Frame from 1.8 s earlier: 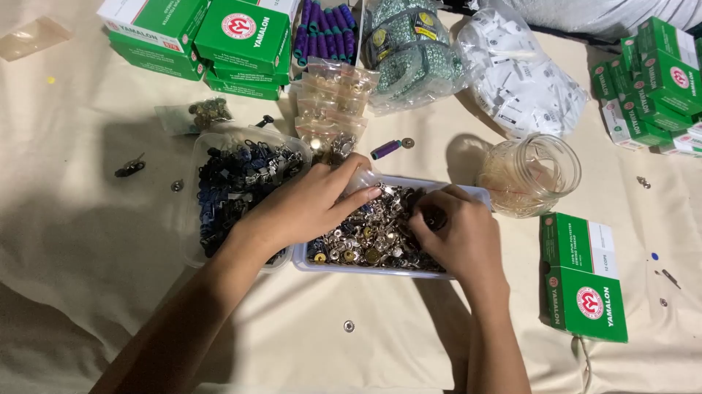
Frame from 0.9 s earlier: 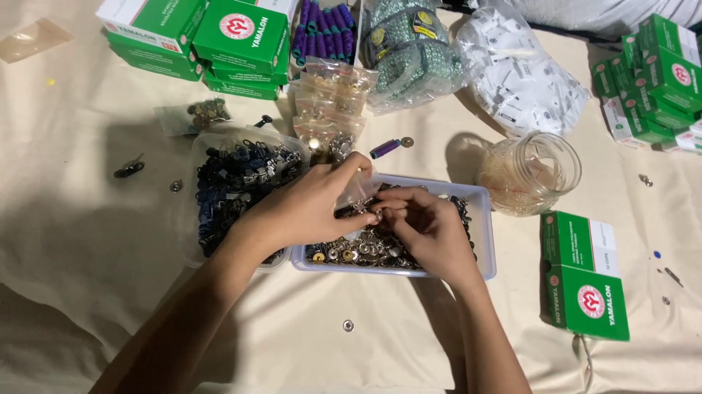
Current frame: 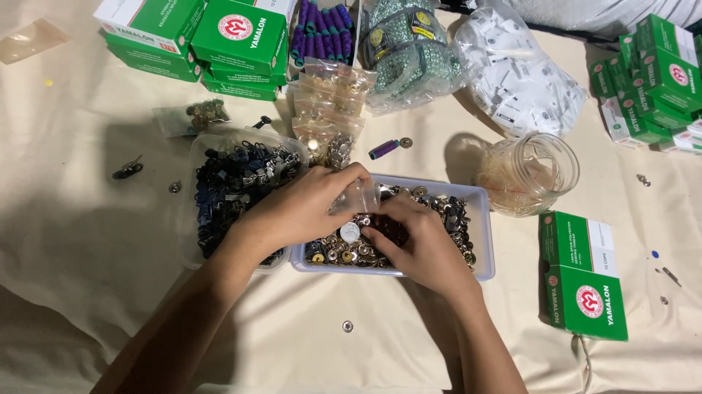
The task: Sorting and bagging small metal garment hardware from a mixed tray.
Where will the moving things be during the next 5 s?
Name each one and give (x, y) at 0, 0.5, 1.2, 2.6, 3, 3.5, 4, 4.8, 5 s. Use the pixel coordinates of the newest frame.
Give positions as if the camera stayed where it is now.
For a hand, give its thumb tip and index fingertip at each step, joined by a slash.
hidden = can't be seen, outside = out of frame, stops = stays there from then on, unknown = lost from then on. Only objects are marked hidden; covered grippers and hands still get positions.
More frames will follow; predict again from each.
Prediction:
small clear zip bag: (358, 198) (355, 188) (361, 203) (366, 213) (350, 186) (354, 202) stops
left hand: (353, 209)/(374, 180) (356, 197)/(368, 172) (351, 204)/(373, 185) (386, 228)/(383, 202) (376, 191)/(368, 178) (349, 207)/(362, 186) (361, 209)/(374, 189) (347, 204)/(365, 187) (337, 198)/(354, 184)
right hand: (369, 234)/(369, 218) (373, 226)/(383, 223) (381, 226)/(374, 215) (418, 214)/(397, 195) (406, 208)/(395, 199) (398, 209)/(398, 197) (392, 209)/(379, 197) (402, 214)/(386, 202) (415, 226)/(410, 219)

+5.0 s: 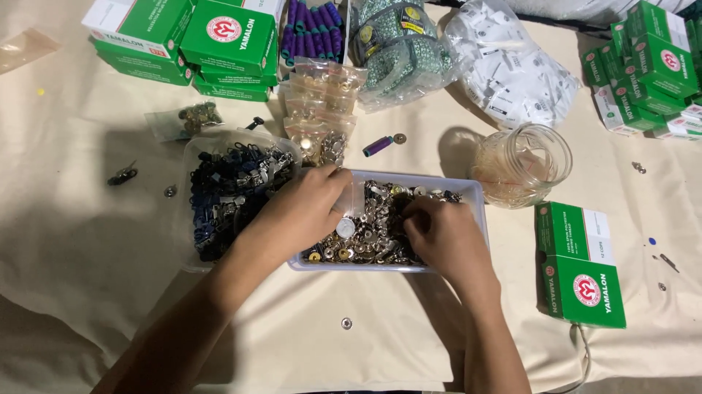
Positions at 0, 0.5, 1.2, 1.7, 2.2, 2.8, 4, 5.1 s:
small clear zip bag: (350, 198) (355, 208) (351, 206) (351, 204) (353, 205) (359, 210) hidden hidden
lavender tray of metal snaps: (388, 222) (388, 222) (388, 222) (388, 222) (388, 222) (388, 222) (387, 222) (396, 245)
left hand: (331, 197)/(347, 183) (365, 214)/(362, 205) (355, 211)/(362, 192) (356, 210)/(364, 190) (360, 211)/(370, 191) (368, 212)/(374, 197) (372, 217)/(366, 213) (379, 238)/(376, 225)
right hand: (409, 222)/(404, 216) (392, 233)/(376, 212) (384, 228)/(369, 212) (376, 233)/(365, 209) (377, 224)/(368, 207) (383, 222)/(372, 212) (409, 239)/(418, 262) (421, 266)/(435, 292)

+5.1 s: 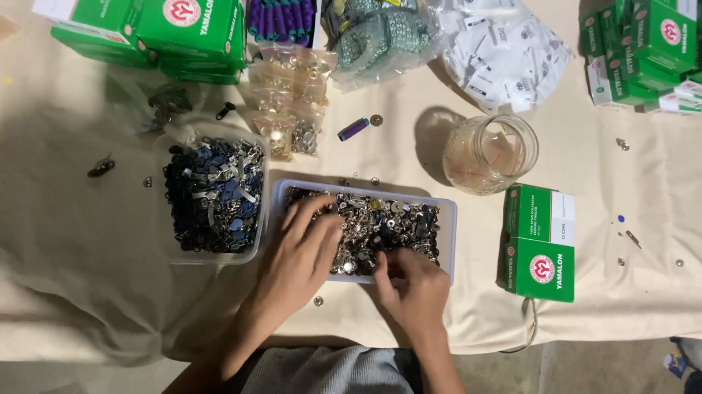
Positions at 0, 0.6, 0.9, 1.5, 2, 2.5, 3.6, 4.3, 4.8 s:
small clear zip bag: hidden (337, 212) (337, 209) (330, 216) (328, 219) (338, 228) (314, 220) (329, 220) (327, 209)
left hand: (339, 233)/(338, 220) (354, 202)/(352, 190) (347, 220)/(350, 183) (352, 222)/(352, 192) (342, 214)/(356, 197) (345, 235)/(355, 212) (303, 205)/(328, 192) (315, 221)/(343, 200) (326, 214)/(337, 189)
right hand: (380, 255)/(394, 277) (359, 234)/(366, 213) (381, 233)/(370, 223) (372, 236)/(365, 229) (366, 239)/(365, 230) (356, 253)/(360, 232) (381, 231)/(376, 228) (376, 238)/(374, 242) (386, 232)/(390, 241)

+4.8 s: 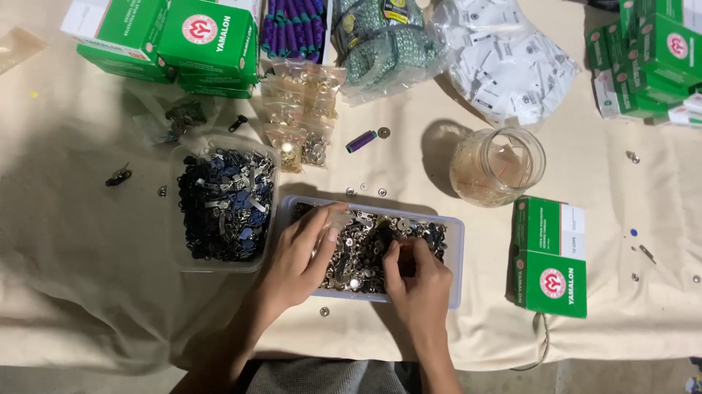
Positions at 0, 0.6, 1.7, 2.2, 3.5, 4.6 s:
small clear zip bag: (333, 224) (335, 234) (339, 235) (296, 243) (338, 252) (331, 233)
left hand: (332, 229)/(344, 205) (349, 248)/(345, 202) (338, 246)/(345, 208) (321, 235)/(335, 237) (335, 245)/(354, 227) (345, 256)/(344, 223)
right hand: (392, 247)/(397, 256) (395, 243)/(388, 253) (404, 258)/(396, 248) (395, 261)/(393, 242) (370, 263)/(377, 241) (387, 281)/(380, 273)

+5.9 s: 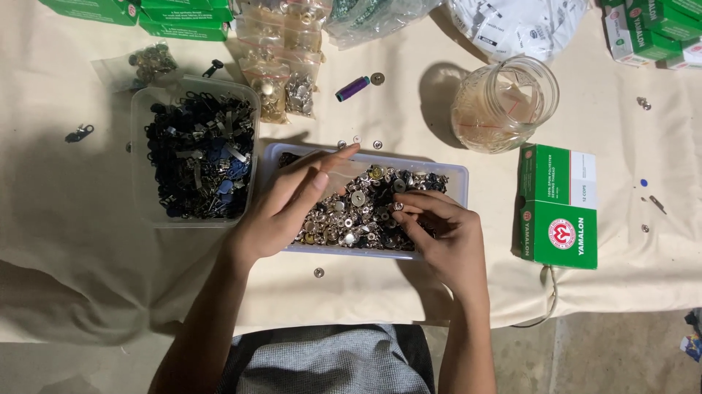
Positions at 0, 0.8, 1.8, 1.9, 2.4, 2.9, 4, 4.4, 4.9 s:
small clear zip bag: (338, 177) (333, 195) (336, 198) (336, 206) (333, 205) (333, 204) (320, 170) stops
small silver snap piece: (398, 206) (393, 208) (382, 205) (371, 203) (358, 211) hidden (358, 196) hidden hidden
left hand: (330, 179)/(359, 152) (351, 209)/(366, 177) (353, 206)/(372, 168) (360, 234)/(370, 170) (351, 218)/(363, 168) (347, 217)/(361, 171) (313, 157)/(344, 157) (306, 163)/(340, 143) (308, 161)/(339, 145)
right hand: (397, 216)/(398, 196) (388, 218)/(396, 200) (375, 212)/(385, 201) (361, 212)/(372, 202) (355, 215)/(362, 209) (355, 213)/(363, 207) (362, 205)/(361, 191) (374, 204)/(369, 195) (362, 196)/(363, 185)

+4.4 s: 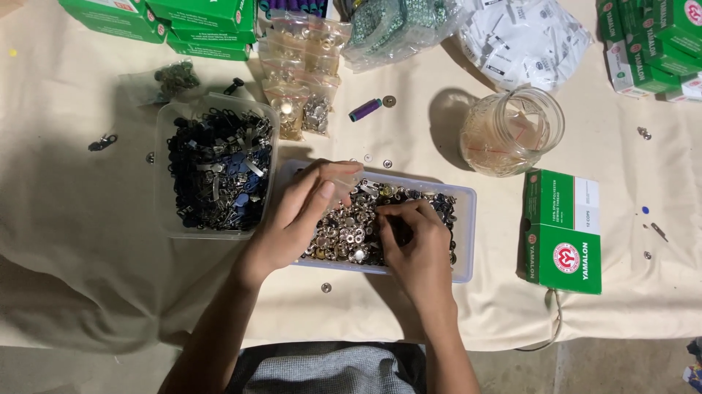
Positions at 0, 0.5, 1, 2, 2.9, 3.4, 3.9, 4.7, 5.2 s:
small clear zip bag: (341, 185) (337, 184) (340, 177) (350, 199) (352, 188) (335, 182) (309, 176) (330, 168) (336, 192)
left hand: (323, 179)/(354, 162) (326, 178)/(354, 164) (327, 178)/(350, 153) (363, 213)/(371, 185) (347, 182)/(364, 175) (321, 173)/(345, 158) (285, 177)/(310, 141) (326, 178)/(340, 149) (353, 200)/(351, 167)
right hand: (383, 220)/(378, 212) (373, 213)/(373, 202) (344, 210)/(338, 203) (415, 210)/(408, 195) (333, 247)/(393, 201) (396, 215)/(405, 198) (305, 252)/(309, 210) (405, 226)/(397, 206) (408, 239)/(410, 203)

